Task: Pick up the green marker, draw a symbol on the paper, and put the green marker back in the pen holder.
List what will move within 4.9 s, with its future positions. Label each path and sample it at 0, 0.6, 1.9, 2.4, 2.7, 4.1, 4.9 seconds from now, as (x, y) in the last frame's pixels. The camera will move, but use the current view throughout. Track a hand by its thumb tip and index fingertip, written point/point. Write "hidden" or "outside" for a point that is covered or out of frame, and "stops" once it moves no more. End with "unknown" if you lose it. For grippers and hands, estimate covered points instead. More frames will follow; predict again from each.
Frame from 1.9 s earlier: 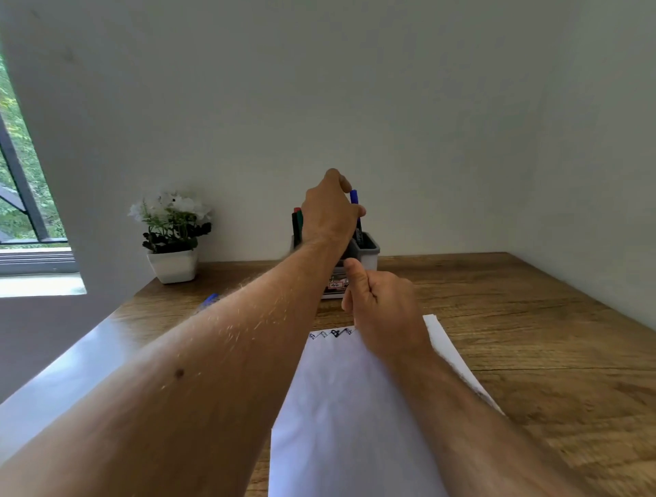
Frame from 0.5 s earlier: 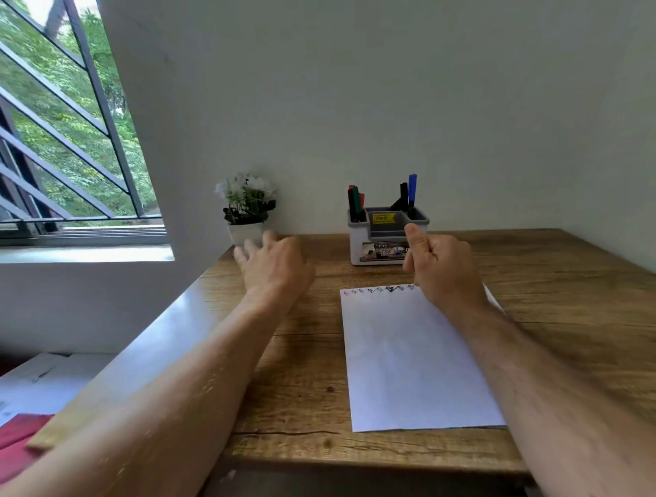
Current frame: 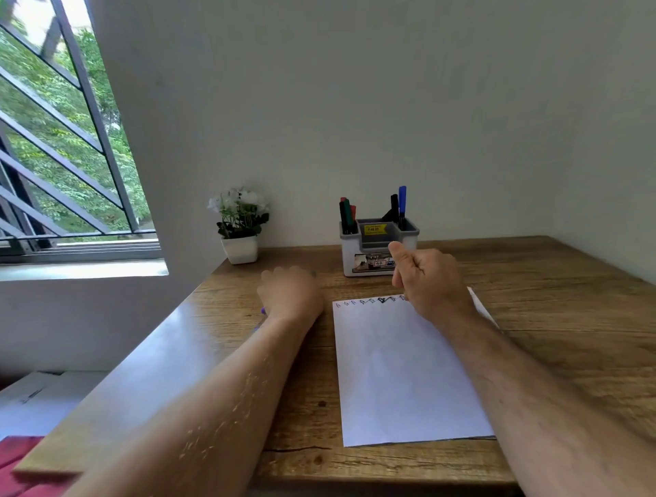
green marker: hidden hidden (380, 244) (380, 243) (383, 243) (434, 215) (449, 263)
left hand: (302, 285)/(291, 275) (322, 271)/(297, 264) (376, 227)/(371, 211) (373, 227)/(374, 225) (372, 226)/(373, 225) (409, 277)/(388, 277) (407, 309)/(404, 297)
right hand: (394, 239)/(394, 283) (385, 243)/(389, 286) (381, 261)/(376, 269) (382, 244)/(376, 249) (381, 243)/(381, 262) (424, 234)/(419, 243) (415, 280)/(415, 290)

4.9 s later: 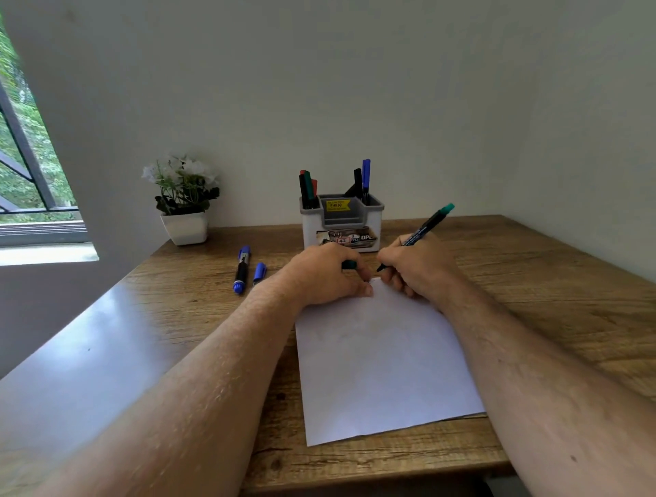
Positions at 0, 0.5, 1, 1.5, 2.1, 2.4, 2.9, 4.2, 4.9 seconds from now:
green marker: (416, 237) (410, 238) (408, 239) (409, 237) (417, 223) (407, 226) (393, 223) (366, 207) (335, 156)
left hand: (373, 287)/(370, 275) (374, 288)/(369, 275) (374, 287)/(370, 275) (373, 286)/(370, 276) (345, 250)/(361, 244) (353, 246)/(365, 240) (350, 228)/(357, 226) (346, 202)/(345, 197) (318, 158)/(318, 129)
right hand: (381, 256)/(381, 266) (376, 264)/(382, 272) (377, 263)/(381, 272) (379, 261)/(386, 269) (373, 227)/(378, 231) (362, 231)/(366, 235) (386, 220)/(364, 221) (380, 195)/(356, 225) (369, 210)/(384, 262)

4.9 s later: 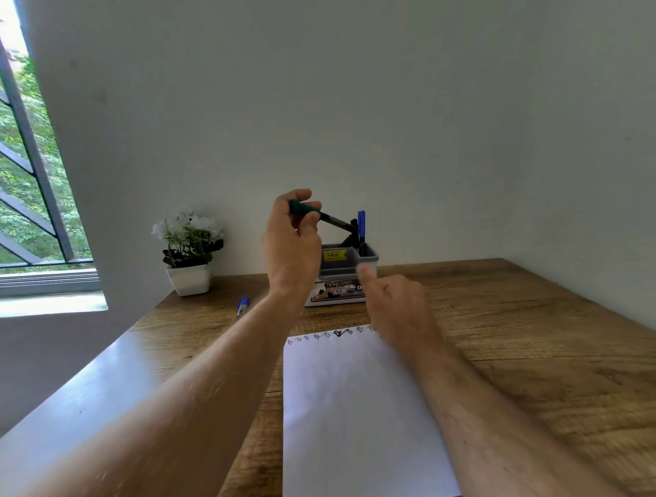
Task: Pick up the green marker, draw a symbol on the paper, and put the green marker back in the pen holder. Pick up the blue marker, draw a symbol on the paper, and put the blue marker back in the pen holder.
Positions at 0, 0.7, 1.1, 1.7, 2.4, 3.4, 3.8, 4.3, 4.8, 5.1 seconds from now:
green marker: (324, 216) (359, 227) (366, 244) stops
thin blue marker with teal end: (239, 339) (239, 339) (239, 339) (239, 339) (238, 358) (308, 280) (322, 278) (318, 280) (340, 270) (351, 277)
left hand: (310, 217)/(309, 191) (367, 229)/(348, 198) (336, 222)/(336, 217) (268, 312)/(246, 302) (266, 313)/(262, 303) (321, 254)/(316, 254) (327, 259)/(329, 260) (318, 258)/(319, 263) (303, 262)/(307, 256) (311, 272)/(316, 266)
right hand: (359, 266)/(375, 318) (338, 283)/(372, 324) (341, 283)/(374, 324) (338, 286)/(377, 320) (335, 285)/(374, 321) (338, 282)/(340, 279) (339, 274)/(339, 276) (334, 274)/(343, 288) (354, 269)/(349, 255) (369, 255)/(373, 225)

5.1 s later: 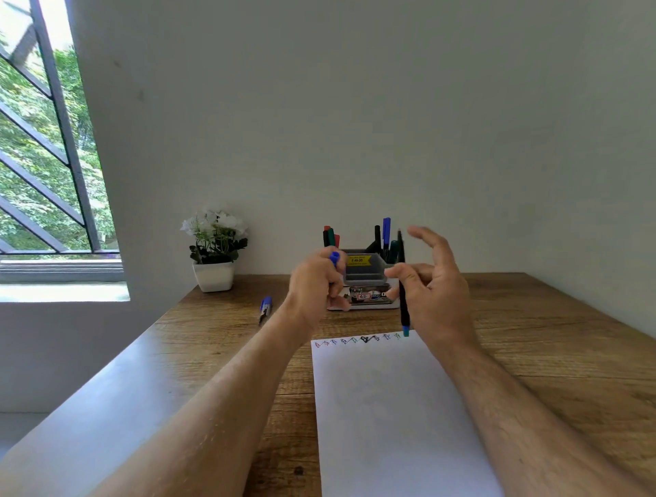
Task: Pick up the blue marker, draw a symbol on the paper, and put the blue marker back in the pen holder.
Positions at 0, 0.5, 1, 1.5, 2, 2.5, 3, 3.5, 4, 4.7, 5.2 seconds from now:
thin blue marker with teal end: (403, 285) (448, 272) (443, 303) (436, 303) (435, 303) (433, 304) (438, 300) (431, 299) (415, 295) (411, 283) (402, 277)
left hand: (345, 277)/(351, 271) (397, 356)/(388, 336) (394, 356)/(397, 333) (395, 354)/(396, 336) (394, 353)/(397, 336) (395, 354)/(396, 337) (383, 340)/(396, 330) (366, 314)/(382, 314) (374, 315)/(390, 294) (377, 294)/(370, 282) (376, 275)/(369, 268)
right hand: (402, 263)/(407, 233) (430, 268)/(425, 281) (408, 324)/(414, 327) (404, 321)/(413, 330) (404, 319)/(409, 329) (403, 323)/(416, 332) (409, 315)/(417, 321) (403, 296)/(404, 301) (391, 294)/(391, 297) (397, 283)/(396, 287) (395, 271)/(385, 289)

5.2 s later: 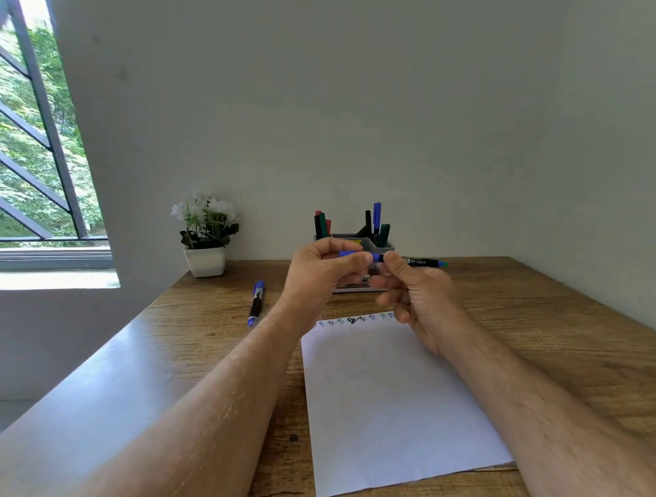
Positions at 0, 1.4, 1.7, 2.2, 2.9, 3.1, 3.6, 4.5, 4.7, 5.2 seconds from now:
thin blue marker with teal end: (393, 259) (381, 231) stops
thick blue marker with black and white barrel: (256, 303) hidden hidden hidden hidden (294, 284) (372, 276) (381, 284) (387, 285) (405, 280)
left hand: (367, 257)/(361, 250) (387, 229)/(363, 201) (369, 225)/(351, 215) (288, 282)/(275, 273) (280, 288)/(279, 290) (307, 271)/(299, 258) (370, 272)/(359, 224) (366, 260)/(370, 249) (366, 256)/(371, 247) (324, 238)/(331, 224)
right hand: (386, 253)/(376, 271) (383, 256)/(379, 292) (376, 260)/(376, 294) (376, 267)/(380, 300) (370, 268)/(377, 301) (370, 270)/(376, 301) (378, 255)/(366, 289) (373, 268)/(365, 293) (373, 263)/(371, 291) (401, 254)/(381, 263)

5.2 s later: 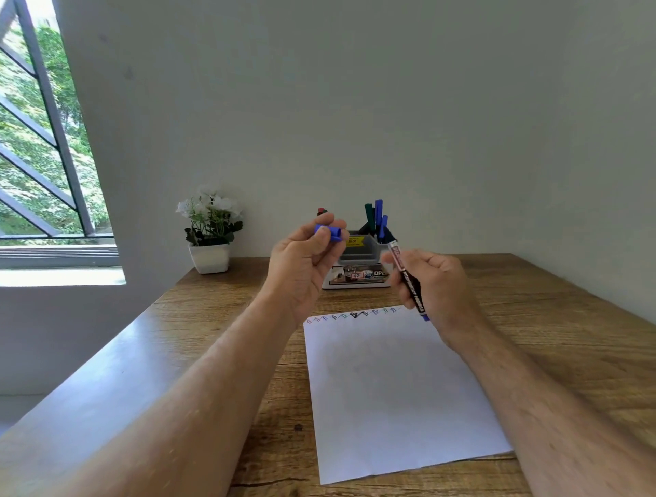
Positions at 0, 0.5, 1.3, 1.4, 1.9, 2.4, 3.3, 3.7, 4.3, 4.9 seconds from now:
thick blue marker with black and white barrel: (407, 276) (442, 258) (437, 281) (435, 281) (436, 280) (427, 264) (401, 260) (395, 255) (340, 204) (349, 214)
left hand: (327, 234)/(334, 221) (357, 269)/(370, 256) (371, 293)/(382, 289) (372, 294)/(382, 289) (370, 293)/(380, 287) (351, 270)/(361, 263) (355, 260)/(349, 253) (353, 249)/(342, 243) (338, 182)/(333, 168) (351, 198)/(353, 189)
right hand: (403, 250)/(383, 259) (426, 262)/(422, 270) (416, 287)/(415, 299) (417, 287)/(416, 299) (415, 287)/(419, 297) (408, 261)/(405, 265) (395, 254)/(386, 258) (391, 252)/(381, 266) (384, 261)/(403, 297) (381, 261)/(400, 300)

